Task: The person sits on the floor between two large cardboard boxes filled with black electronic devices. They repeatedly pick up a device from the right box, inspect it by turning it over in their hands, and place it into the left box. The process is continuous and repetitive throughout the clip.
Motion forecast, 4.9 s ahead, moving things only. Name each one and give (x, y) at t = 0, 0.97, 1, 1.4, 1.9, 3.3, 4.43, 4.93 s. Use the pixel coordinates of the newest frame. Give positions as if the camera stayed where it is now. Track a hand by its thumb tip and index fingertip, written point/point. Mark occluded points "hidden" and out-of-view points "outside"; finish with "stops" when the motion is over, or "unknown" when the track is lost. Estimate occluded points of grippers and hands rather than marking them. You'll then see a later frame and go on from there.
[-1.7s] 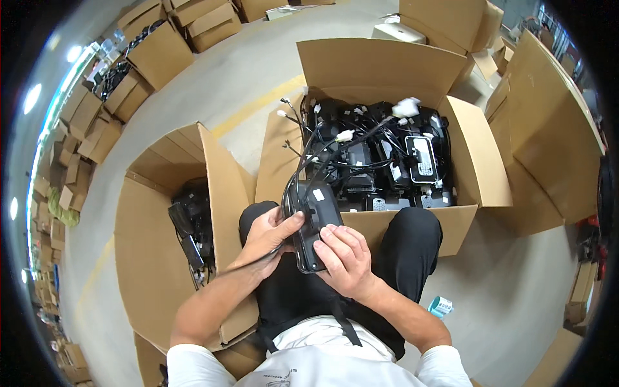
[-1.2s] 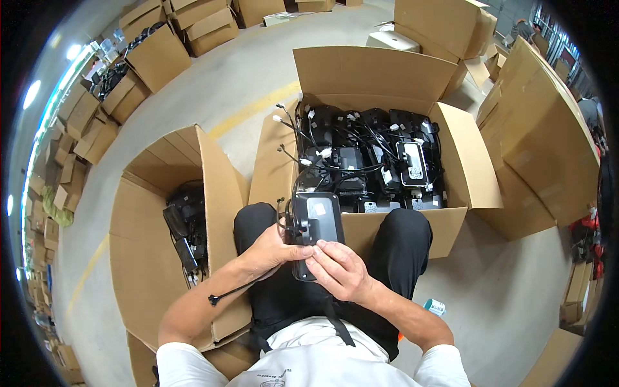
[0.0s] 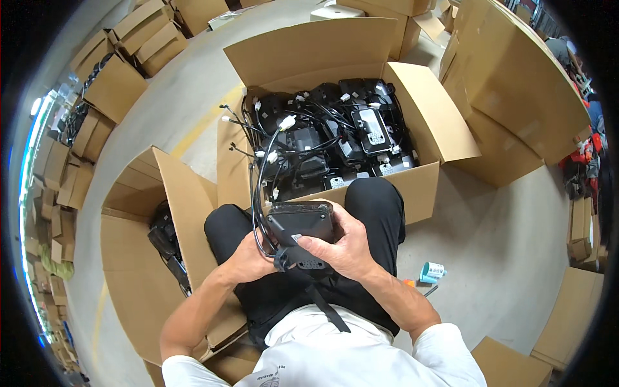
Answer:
black electronic device with cables: (300, 237) (308, 234) (308, 235) (314, 235) (308, 231) outside hidden hidden
black electronic device with cables: (300, 206) (294, 215) (294, 216) (295, 217) hidden (298, 231) (283, 169) (238, 201)
left hand: (295, 267)/(294, 230) (294, 251)/(278, 213) (293, 251)/(277, 213) (291, 256)/(274, 218) (287, 247)/(266, 236) (142, 385)/(139, 386) (123, 232)/(121, 235) (199, 210)/(216, 204)
right hand: (301, 240)/(307, 208) (306, 247)/(302, 210) (306, 247)/(301, 209) (305, 252)/(298, 210) (308, 217)/(295, 209) (305, 200)/(298, 197) (282, 171)/(288, 152) (204, 281)/(190, 242)

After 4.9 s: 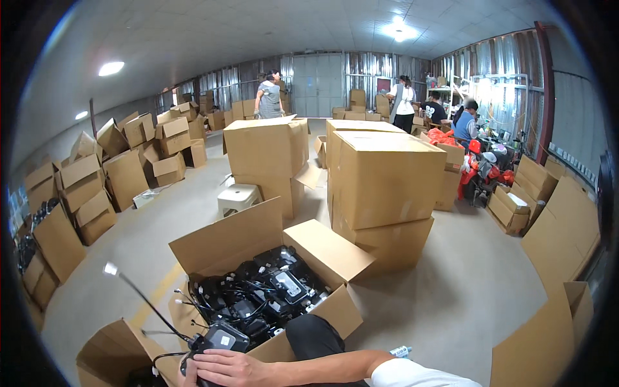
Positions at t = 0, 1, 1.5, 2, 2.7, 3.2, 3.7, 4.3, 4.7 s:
black electronic device with cables: (219, 348) (236, 345) (249, 309) (300, 274) (322, 287) (315, 290) (308, 289) (296, 287) (286, 285)
black electronic device with cables: hidden hidden hidden hidden hidden outside outside (143, 373) (159, 379)
left hand: (190, 361)/(199, 357) (224, 367)/(212, 357) (176, 330)/(194, 319) (177, 323)/(176, 318) outside outside (122, 385)/(128, 385) (117, 360)/(125, 352) (151, 371)/(145, 360)
right hand: outside/(198, 372) (240, 340)/(241, 337) (261, 346)/(252, 324) (309, 271)/(313, 276) (327, 279)/(332, 269) (325, 284)/(328, 275) (196, 358)/(178, 338) (156, 367)/(146, 340) (169, 350)/(166, 356)

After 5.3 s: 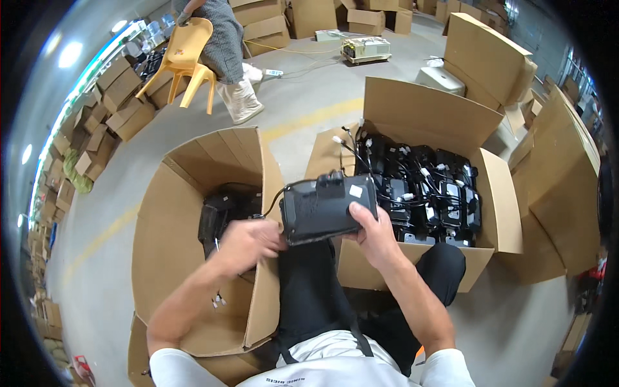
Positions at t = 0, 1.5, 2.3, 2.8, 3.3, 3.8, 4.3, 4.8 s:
black electronic device with cables: (327, 209) (329, 218) (347, 245) (346, 245) (342, 265) (265, 250) outside outside
black electronic device with cables: hidden (326, 195) (351, 225) (349, 225) (383, 246) (398, 210) (409, 203) (438, 182)
left hand: (275, 227)/(280, 232) (327, 235)/(321, 219) (345, 258)/(329, 221) (342, 255)/(327, 220) (338, 264)/(338, 228) (231, 241)/(223, 226) (123, 332)/(110, 329) (221, 262)/(217, 268)
right hand: (354, 204)/(344, 198) (358, 237)/(385, 209) (361, 246)/(374, 216) (361, 248)/(371, 220) (395, 255)/(363, 245) (407, 228)/(409, 218) (435, 206)/(431, 199) (457, 191)/(449, 193)

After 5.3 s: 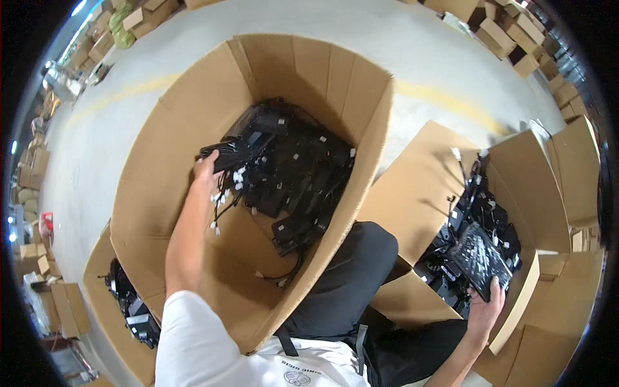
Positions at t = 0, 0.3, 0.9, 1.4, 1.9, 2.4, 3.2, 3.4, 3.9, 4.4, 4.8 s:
black electronic device with cables: (480, 259) (443, 261) (503, 298) (468, 306) (450, 303) (420, 310) (464, 308) (446, 313) (442, 336) (503, 317) (517, 300)
black electronic device with cables: (227, 155) (252, 88) (493, 278) (479, 278) (461, 281) (439, 290) (444, 316) (430, 324) (426, 347) (471, 324) (500, 300)
left hand: (217, 149)/(215, 151) (230, 90)/(229, 80) (474, 262)/(476, 265) (460, 326)/(468, 266) (454, 304)/(450, 270) (454, 274)/(443, 264) (445, 334)/(448, 292) (443, 310)/(429, 293) (443, 340)/(434, 320) (417, 328)/(430, 315) (450, 265)/(465, 247)
right hand: (498, 279)/(496, 270) (477, 270)/(471, 257) (450, 328)/(491, 305) (491, 313)/(483, 287) (475, 305)/(463, 291) (434, 346)/(492, 318) (447, 340)/(462, 314) (428, 346)/(454, 318) (424, 369)/(447, 337) (491, 359)/(504, 332) (505, 322)/(531, 307)

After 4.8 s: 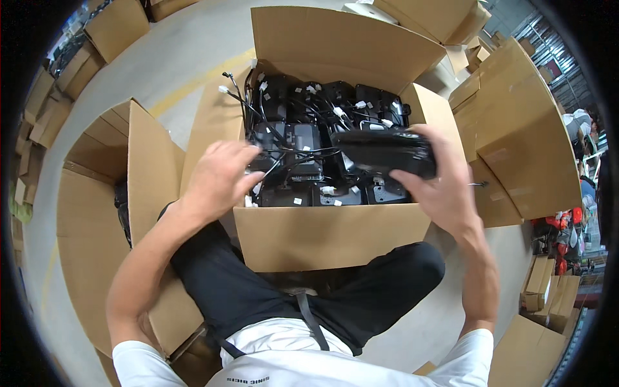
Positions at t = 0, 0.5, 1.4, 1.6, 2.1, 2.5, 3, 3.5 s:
black electronic device with cables: (385, 157) (326, 190) (340, 171) (333, 172) (331, 193) (333, 191) (332, 194) (330, 188)
left hand: (258, 176)/(257, 149) (234, 135)/(215, 131) (252, 153)/(235, 147) (242, 149)/(225, 145) (262, 95)/(254, 83) (280, 93)/(275, 78) (290, 94)/(282, 87) (198, 141)/(183, 147)
right hand: (400, 174)/(417, 128) (343, 191)/(367, 191) (359, 173)/(374, 176) (352, 180)/(360, 175) (356, 190)/(371, 194) (355, 187)/(372, 193) (356, 192)/(370, 194) (362, 182)/(369, 179)

